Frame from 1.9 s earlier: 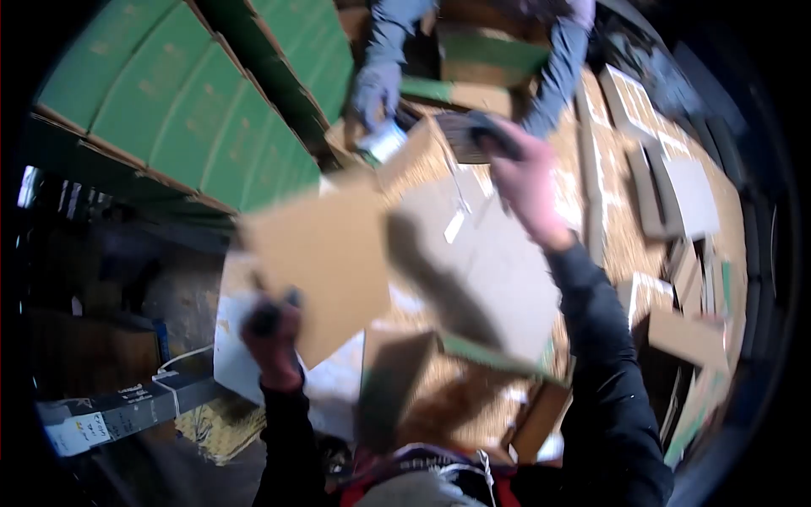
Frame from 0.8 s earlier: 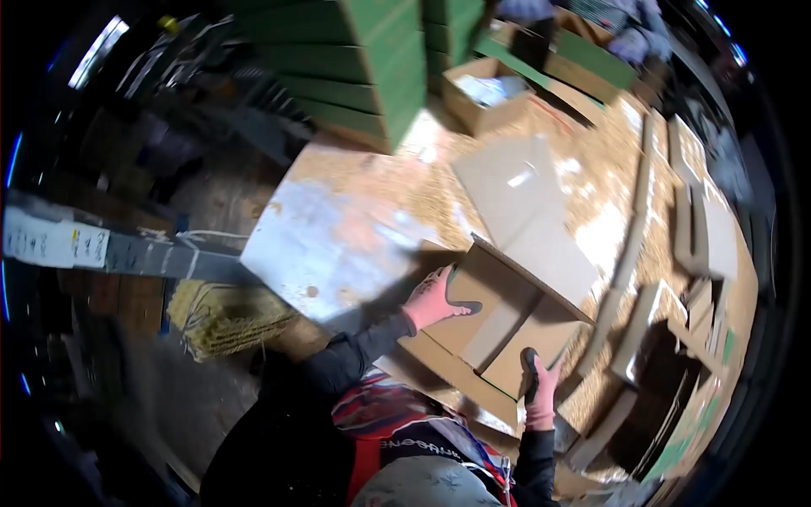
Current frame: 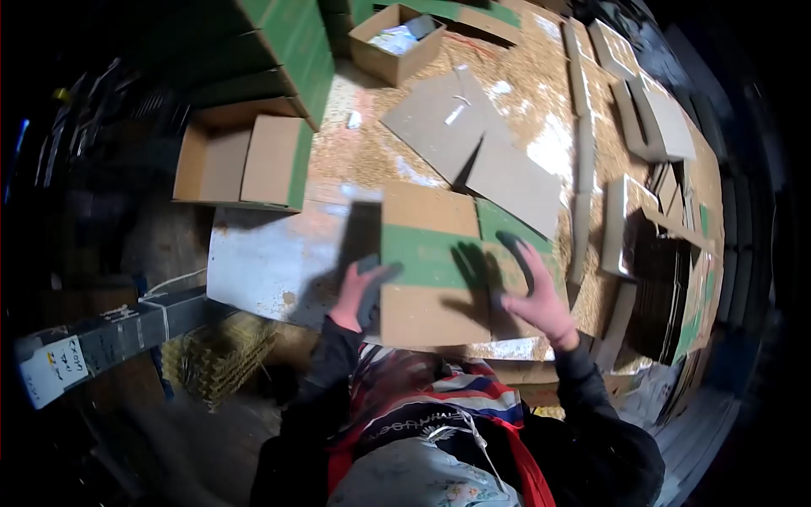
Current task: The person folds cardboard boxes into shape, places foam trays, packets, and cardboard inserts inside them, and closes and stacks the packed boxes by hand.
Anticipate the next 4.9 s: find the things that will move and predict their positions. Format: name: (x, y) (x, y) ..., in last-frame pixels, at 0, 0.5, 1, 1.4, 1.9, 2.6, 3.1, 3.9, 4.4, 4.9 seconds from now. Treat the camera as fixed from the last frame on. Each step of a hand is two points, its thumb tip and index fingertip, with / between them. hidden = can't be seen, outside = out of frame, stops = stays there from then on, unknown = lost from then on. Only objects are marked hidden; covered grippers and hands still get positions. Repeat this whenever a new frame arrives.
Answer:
green and brown cardboard box: (456, 269) (476, 274) (561, 331) (617, 324) (551, 297) (537, 285) (539, 289) (535, 299) (540, 305) (523, 381)
white foam tray filled with husks: (623, 330) (623, 330) (623, 330) (623, 330) (623, 330) (623, 330) (623, 330) (623, 330) (619, 326) (526, 234)
left hand: (392, 273)/(390, 261) (314, 107)/(327, 91) (484, 268)/(491, 233) (435, 181)/(423, 158) (511, 281)/(534, 273) (444, 300)/(425, 255) (431, 239)/(418, 207) (422, 231)/(405, 200) (422, 231)/(404, 198) (440, 206)/(448, 196)
right hand: (496, 299)/(509, 239) (476, 259)/(482, 255) (552, 277)/(555, 263) (575, 363)/(580, 360) (564, 368)/(562, 319) (563, 284)/(587, 252) (633, 323)/(631, 324) (639, 370)/(640, 379) (638, 371)/(639, 369) (612, 357)/(623, 330)

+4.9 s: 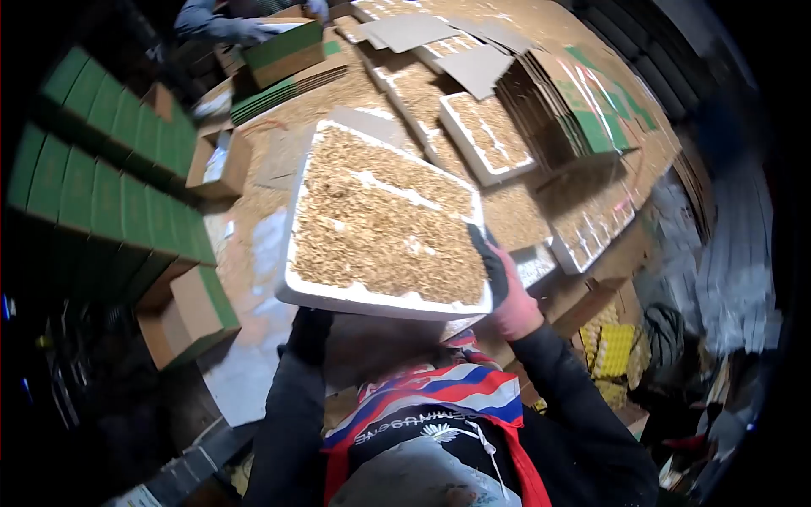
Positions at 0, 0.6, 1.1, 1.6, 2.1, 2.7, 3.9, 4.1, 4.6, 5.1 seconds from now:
green and brown cardboard box: (380, 349) (390, 262) (414, 257) (414, 257) (414, 257) (414, 257) (179, 288) (163, 328) (165, 314) (199, 303)
cardboard insert sheet: (370, 125) (370, 125) (343, 134) (389, 98) (466, 129) (451, 258) (150, 295) (149, 339) (154, 324) hidden
white foam tray filled with husks: (387, 222) (398, 267) (409, 271) (409, 271) (409, 271) hidden hidden hidden hidden hidden
small printed packet: hidden hidden (215, 141) (213, 148) (379, 231) hidden hidden hidden hidden hidden
left hand: (311, 256)/(317, 243) (336, 263)/(314, 240) (218, 147)/(208, 149) (207, 154)/(196, 158) (372, 227)/(352, 221) (457, 210)/(449, 187) (183, 352)/(170, 344) (187, 373)/(180, 368) (171, 383)/(167, 378) (349, 218)/(339, 200)
right hand: (472, 267)/(468, 235) (430, 226)/(422, 205) (351, 159)/(350, 134) (423, 87)/(425, 88) (526, 143)/(524, 134) (481, 237)/(485, 227) (198, 311)/(189, 299) (167, 313)/(169, 296) (180, 306)/(200, 271) (558, 169)/(564, 149)

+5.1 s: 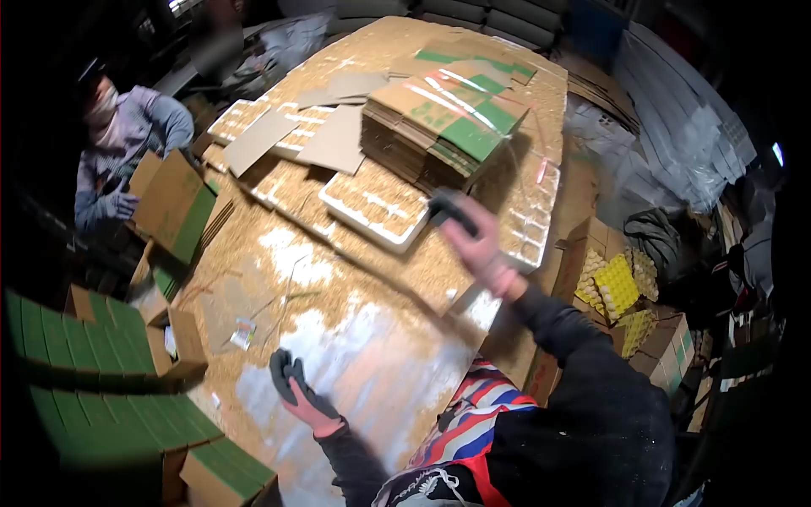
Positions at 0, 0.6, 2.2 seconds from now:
bundle of flattened cardboard boxes: (444, 124) (457, 121) (444, 397)
red plastic strap: (437, 100) (430, 128) (606, 287)
white plastic strap: (456, 100) (458, 110) (589, 287)
left hand: (289, 374)/(274, 359) (419, 137)/(413, 135) (592, 335)/(591, 313)
right hand: (444, 225)/(440, 198) (537, 101)/(526, 98) (582, 305)/(580, 302)

